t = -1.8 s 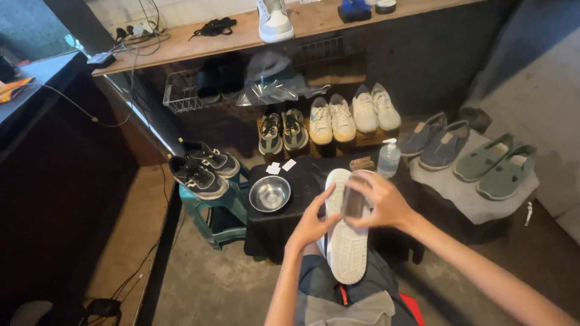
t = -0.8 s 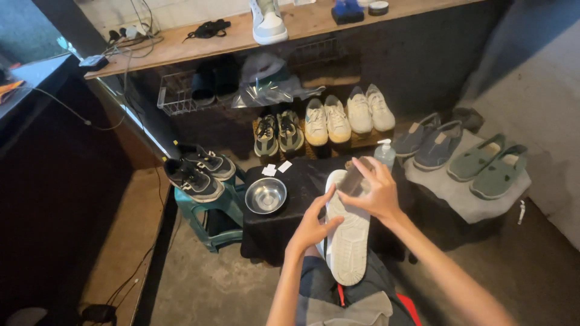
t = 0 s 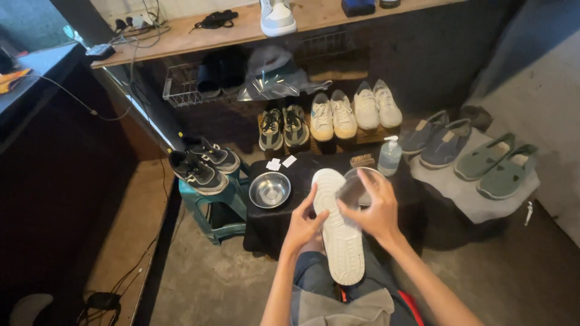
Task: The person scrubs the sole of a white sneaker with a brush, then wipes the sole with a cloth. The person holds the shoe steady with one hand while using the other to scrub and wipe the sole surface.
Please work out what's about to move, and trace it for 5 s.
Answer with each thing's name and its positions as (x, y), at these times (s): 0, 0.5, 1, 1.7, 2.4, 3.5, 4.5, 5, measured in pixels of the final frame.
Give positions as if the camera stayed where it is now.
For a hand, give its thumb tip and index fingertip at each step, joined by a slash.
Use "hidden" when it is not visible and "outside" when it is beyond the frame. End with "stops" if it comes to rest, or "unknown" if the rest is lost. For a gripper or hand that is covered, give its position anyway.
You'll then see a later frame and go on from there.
white sneaker: (340, 227) (346, 229) (357, 232) (350, 230) (358, 231) (359, 231) (351, 232) (351, 229)
dark brown scrub brush: (352, 189) (359, 199) (356, 186) (369, 205) (362, 185) (352, 203) (372, 219) (366, 197)
left hand: (329, 214)/(315, 184) (341, 216)/(327, 182) (354, 224)/(343, 194) (347, 219)/(332, 184) (356, 220)/(346, 185) (352, 225)/(340, 183) (350, 222)/(332, 180) (348, 222)/(332, 182)
right hand: (338, 202)/(358, 172) (346, 214)/(358, 179) (343, 195)/(363, 164) (357, 217)/(376, 189) (347, 198)/(368, 165) (342, 224)/(337, 183) (360, 237)/(367, 200) (355, 214)/(359, 179)

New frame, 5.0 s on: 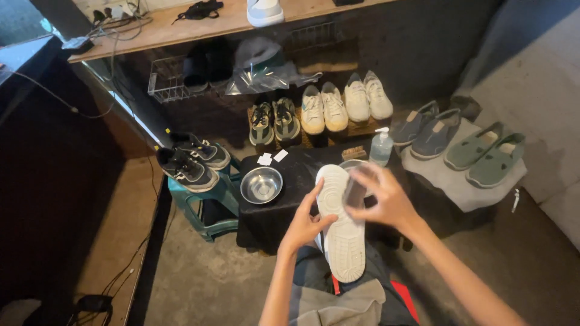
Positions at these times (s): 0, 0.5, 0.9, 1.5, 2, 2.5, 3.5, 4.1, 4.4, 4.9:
dark brown scrub brush: (356, 190) (342, 193) (344, 198) (343, 201) (358, 173) (349, 196) (344, 195) (341, 197) (350, 183) (340, 193)
left hand: (339, 216)/(322, 177) (339, 216)/(328, 175) (336, 218)/(325, 176) (340, 219)/(329, 175) (344, 221)/(331, 175) (343, 221)/(333, 175) (344, 218)/(331, 171) (346, 218)/(335, 171) (348, 217)/(337, 171) (341, 217)/(328, 174)
right hand: (346, 208)/(350, 173) (327, 212)/(336, 174) (336, 219)/(335, 180) (331, 221)/(334, 182) (344, 188)/(360, 151) (336, 217)/(339, 176) (332, 218)/(331, 177) (329, 218)/(332, 177) (334, 198)/(344, 161) (331, 213)/(329, 173)

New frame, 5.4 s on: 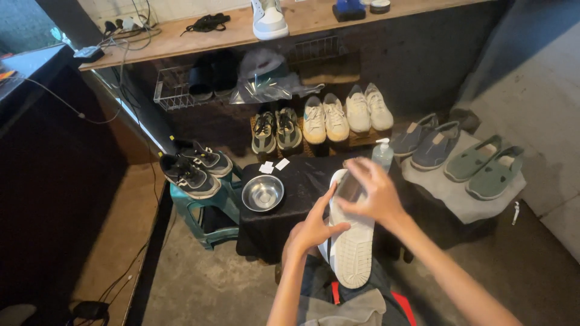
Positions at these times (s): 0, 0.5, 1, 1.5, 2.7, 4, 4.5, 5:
white sneaker: (351, 230) (348, 231) (353, 231) (352, 232) (340, 226) (341, 224) (323, 220) (327, 219)
dark brown scrub brush: (350, 186) (340, 209) (352, 168) (352, 164) (351, 224) (364, 213) (351, 200) (342, 232)
left hand: (351, 225)/(337, 181) (345, 228)/(333, 179) (358, 224)/(337, 178) (356, 222)/(334, 178) (334, 207)/(321, 179) (337, 204)/(324, 174) (311, 202)/(299, 176) (322, 200)/(311, 171)
right hand: (335, 202)/(346, 163) (328, 231)/(325, 191) (340, 185)/(350, 149) (338, 175)/(355, 147) (339, 246)/(345, 207) (351, 231)/(361, 193) (340, 217)/(352, 183) (333, 252)/(329, 216)

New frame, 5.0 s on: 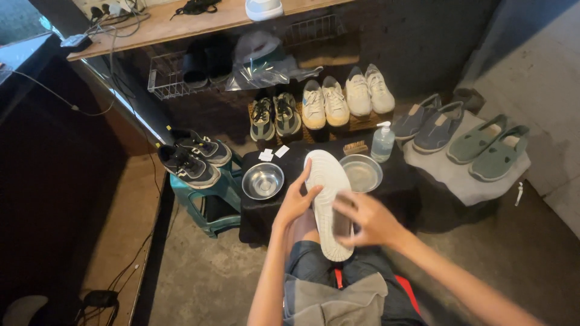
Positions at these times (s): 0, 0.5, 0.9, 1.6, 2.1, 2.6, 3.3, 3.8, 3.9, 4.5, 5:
dark brown scrub brush: (343, 219) (350, 188) (346, 183) (349, 192) (335, 253) (344, 221) (337, 242) (351, 223) (353, 220) (348, 235) (345, 240)
left hand: (322, 187)/(310, 158) (334, 191)/(322, 160) (329, 189)/(315, 159) (333, 186)/(319, 157) (328, 184)/(320, 157) (334, 184)/(324, 157) (331, 183)/(324, 156) (328, 180)/(320, 156) (328, 180)/(319, 156) (338, 198)/(322, 159) (344, 201)/(325, 160)
right hand: (334, 239)/(330, 203) (337, 206)/(344, 169) (333, 198)/(345, 163) (339, 209)/(345, 171) (333, 274)/(318, 235) (340, 245)/(331, 205) (340, 264)/(326, 227) (343, 241)/(346, 203) (345, 238)/(352, 199) (335, 251)/(346, 213) (326, 257)/(343, 220)

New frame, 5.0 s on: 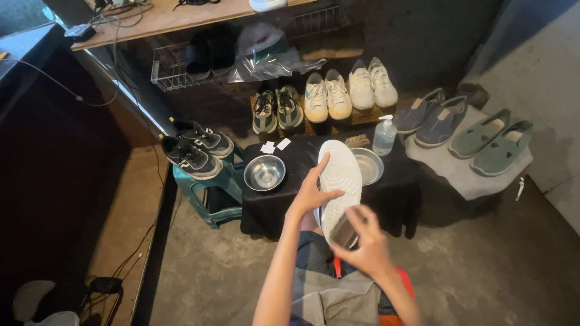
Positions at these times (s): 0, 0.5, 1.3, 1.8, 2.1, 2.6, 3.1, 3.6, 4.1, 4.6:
dark brown scrub brush: (345, 231) (367, 204) (344, 241) (362, 217) (360, 219) (351, 230) (343, 248) (359, 228) (342, 255) (360, 219)
right hand: (327, 247)/(344, 211) (348, 213)/(375, 185) (335, 261)/(339, 220) (348, 230)/(368, 197) (347, 234)/(364, 199) (344, 250)/(348, 210) (335, 266)/(339, 229) (348, 239)/(362, 208) (334, 274)/(335, 238) (349, 233)/(362, 199)

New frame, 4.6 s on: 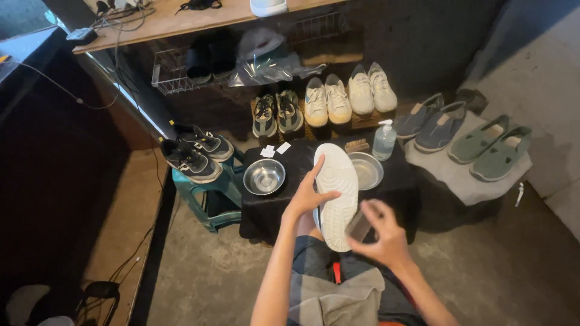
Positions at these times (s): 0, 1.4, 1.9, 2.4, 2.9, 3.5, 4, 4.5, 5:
white sneaker: (336, 197) (335, 199) (337, 198) (338, 200) (335, 207) (336, 209) (336, 211) (337, 210) (341, 214)
dark brown scrub brush: (361, 224) (400, 168) (405, 173) stops
grey cloth: (336, 294) (336, 294) (336, 294) (347, 287) (355, 197) (334, 189) (341, 174) (354, 168) (379, 197)
left hand: (338, 194)/(323, 155) (340, 199)/(318, 159) (336, 196)/(322, 159) (339, 198)/(324, 158) (338, 206)/(317, 160) (333, 207)/(299, 161) (341, 210)/(308, 156) (345, 211)/(312, 156) (349, 218)/(324, 161)
right hand: (349, 237)/(363, 204) (388, 169)/(413, 163) (391, 203)/(398, 195) (305, 303)/(304, 298) (364, 179)/(361, 170) (323, 202)/(323, 191) (326, 175)/(333, 159) (341, 161)/(349, 145) (359, 203)/(372, 193)

